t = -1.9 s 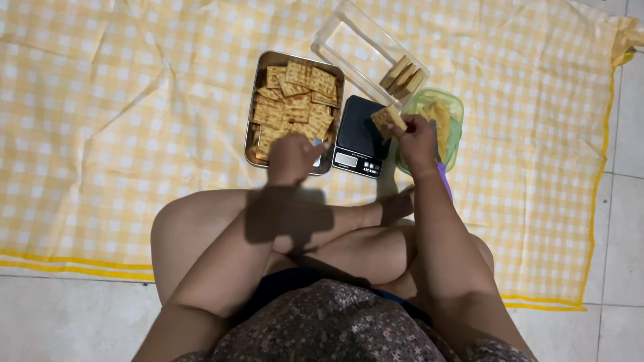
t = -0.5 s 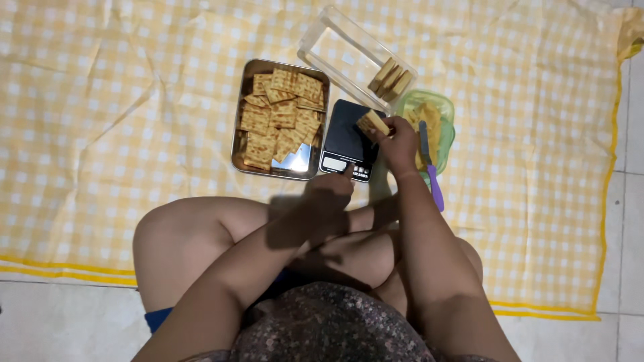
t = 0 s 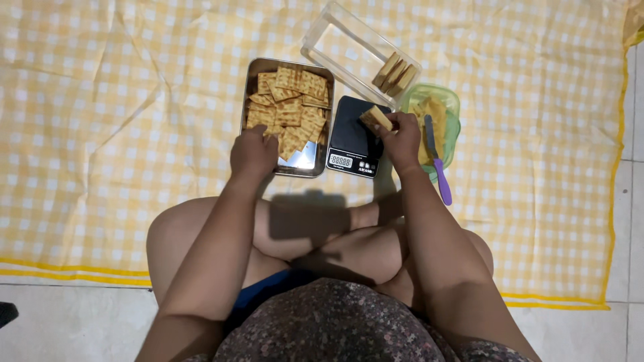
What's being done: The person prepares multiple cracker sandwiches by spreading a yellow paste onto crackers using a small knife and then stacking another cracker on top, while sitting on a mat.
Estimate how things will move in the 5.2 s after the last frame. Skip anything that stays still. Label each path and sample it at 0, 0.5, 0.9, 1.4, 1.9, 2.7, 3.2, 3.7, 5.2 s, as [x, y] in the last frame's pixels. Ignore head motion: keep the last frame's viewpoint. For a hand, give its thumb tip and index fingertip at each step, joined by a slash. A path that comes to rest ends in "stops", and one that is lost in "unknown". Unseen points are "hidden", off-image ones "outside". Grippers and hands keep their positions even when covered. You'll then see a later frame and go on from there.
cracker sandwich with yellow filling: [376, 120] [373, 121] [367, 123] [366, 123] [367, 126] [366, 125] [366, 125] [364, 124] [380, 45]
left hand: [276, 138]/[266, 130] [279, 130]/[267, 127] [280, 130]/[270, 128] [283, 133]/[274, 131] [283, 133]/[274, 130] [284, 133]/[275, 130] [286, 130]/[276, 127] [284, 125]/[276, 121] [291, 125]/[284, 122]
right hand: [377, 124]/[387, 118] [374, 126]/[384, 119] [368, 128]/[378, 119] [366, 129]/[376, 121] [362, 136]/[379, 117] [360, 135]/[381, 115] [363, 134]/[377, 117] [365, 131]/[372, 121] [369, 48]/[388, 42]

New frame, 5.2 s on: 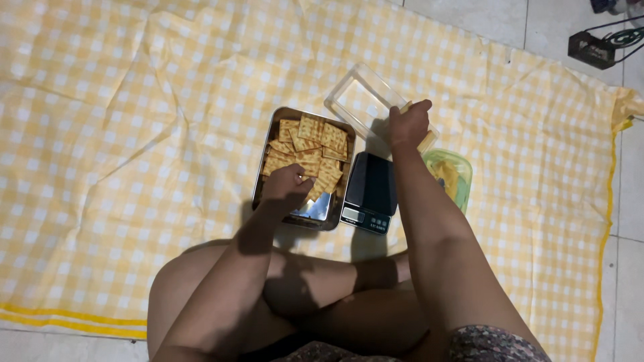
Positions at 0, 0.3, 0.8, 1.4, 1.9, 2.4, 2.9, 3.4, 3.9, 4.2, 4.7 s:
cracker sandwich with yellow filling: [404, 109] [407, 114] [405, 118] [400, 125] stops
small knife with purple handle: [451, 225] [451, 225] [451, 225] [451, 225] [451, 225] [451, 225] [451, 225] [451, 219] [463, 212] [459, 205] [447, 211]
square cracker: hidden hidden hidden hidden hidden hidden [291, 194] [348, 215] [316, 189] [314, 176] [318, 177]
left hand: [314, 180]/[305, 174] [316, 178]/[307, 173] [314, 180]/[306, 173] [306, 173]/[301, 168] [281, 169]/[285, 171] [286, 196]/[273, 172] [306, 211]/[277, 197] [329, 204]/[359, 211] [309, 184]/[314, 188] [306, 168]/[311, 174] [311, 172]/[316, 178]
right hand: [395, 110]/[414, 108] [397, 118]/[420, 116] [397, 120]/[424, 119] [434, 94]/[436, 110] [324, 215]/[319, 183] [363, 229]/[363, 196] [452, 224]/[459, 225] [429, 225]/[457, 222] [461, 220]/[463, 213] [462, 220]/[456, 205] [417, 214]/[442, 208]

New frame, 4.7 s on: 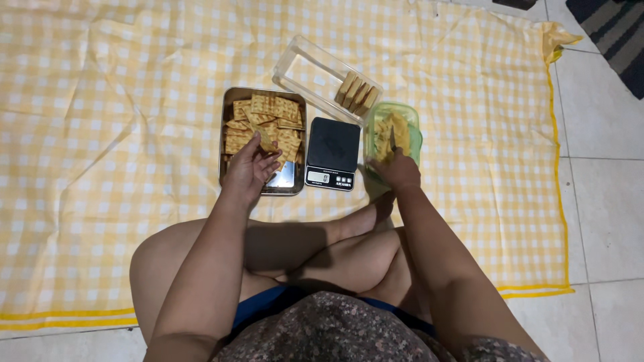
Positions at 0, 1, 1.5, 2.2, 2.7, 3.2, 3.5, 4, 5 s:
small knife with purple handle: [394, 151] [423, 125] [409, 119] [401, 142] [393, 136] [387, 138] [389, 145] [405, 148] [313, 154]
left hand: [259, 133]/[268, 141] [261, 132]/[269, 141] [263, 132]/[265, 142] [267, 131]/[269, 142] [267, 132]/[268, 142] [270, 131]/[269, 138] [269, 131]/[270, 138] [266, 132]/[271, 133] [261, 133]/[276, 129]
right hand: [368, 159]/[393, 152] [433, 133]/[423, 128] [414, 125]/[415, 126] [398, 142]/[400, 142] [393, 142]/[396, 146] [385, 147]/[390, 149] [388, 153]/[393, 159] [407, 150]/[404, 157] [325, 169]/[312, 152]

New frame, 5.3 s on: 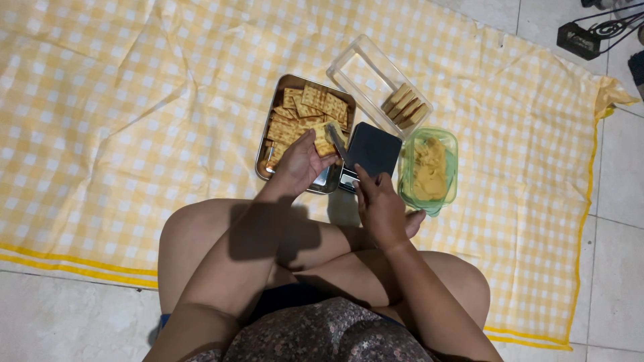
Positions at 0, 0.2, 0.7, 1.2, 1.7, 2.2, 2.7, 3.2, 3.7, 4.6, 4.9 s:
small knife with purple handle: [353, 167] [349, 168] [347, 171] [350, 173] [358, 169] [346, 170] [352, 174] [360, 164] [347, 173] [388, 174] [467, 175]
right hand: [357, 185]/[357, 167] [351, 186]/[351, 167] [353, 195]/[352, 173] [361, 192]/[357, 179] [366, 187]/[362, 170] [352, 189]/[352, 171] [357, 196]/[357, 179] [367, 179]/[365, 165] [352, 195]/[351, 175] [392, 192]/[391, 179] [467, 182]/[467, 177]

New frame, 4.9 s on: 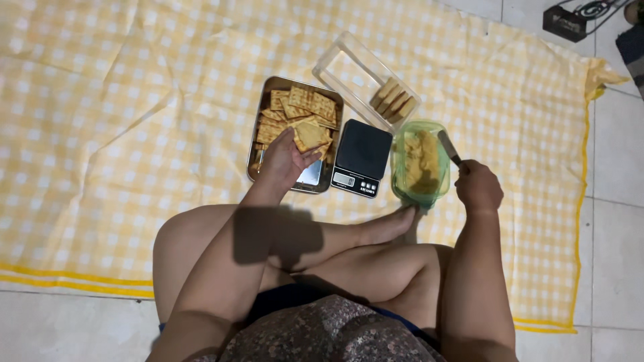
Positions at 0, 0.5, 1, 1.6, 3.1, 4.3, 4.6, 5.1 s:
small knife with purple handle: [460, 164] [446, 155] [433, 159] [433, 161] [378, 164] [344, 157] stops
left hand: [292, 127]/[302, 126] [291, 130]/[301, 127] [293, 130]/[302, 127] [293, 129]/[302, 127] [297, 126]/[316, 127] [293, 127]/[309, 124] [289, 128]/[306, 123] [287, 123]/[301, 116]
right hand: [460, 171]/[460, 166] [449, 162]/[444, 154] [435, 162]/[434, 170] [433, 159]/[430, 157] [388, 177]/[377, 166] [359, 176]/[346, 157] [362, 177]/[352, 159] [360, 176]/[355, 159]

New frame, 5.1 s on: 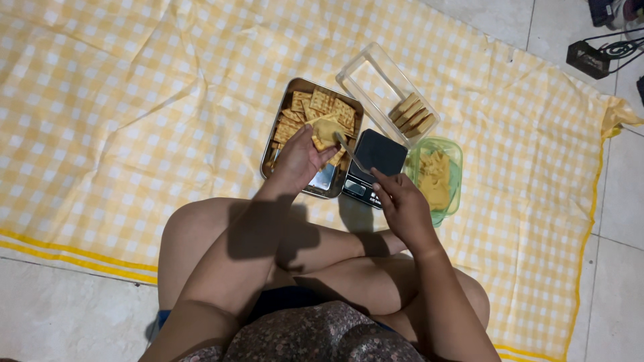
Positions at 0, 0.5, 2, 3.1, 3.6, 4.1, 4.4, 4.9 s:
small knife with purple handle: [366, 170] [365, 163] [353, 167] [465, 191] [460, 181] [446, 183] [450, 182] [468, 186]
right hand: [376, 188]/[373, 171] [373, 180]/[366, 166] [358, 188]/[360, 170] [466, 197]/[466, 193] [462, 186]/[458, 189] [447, 182]/[441, 191] [450, 182]/[447, 181] [469, 191]/[465, 189]

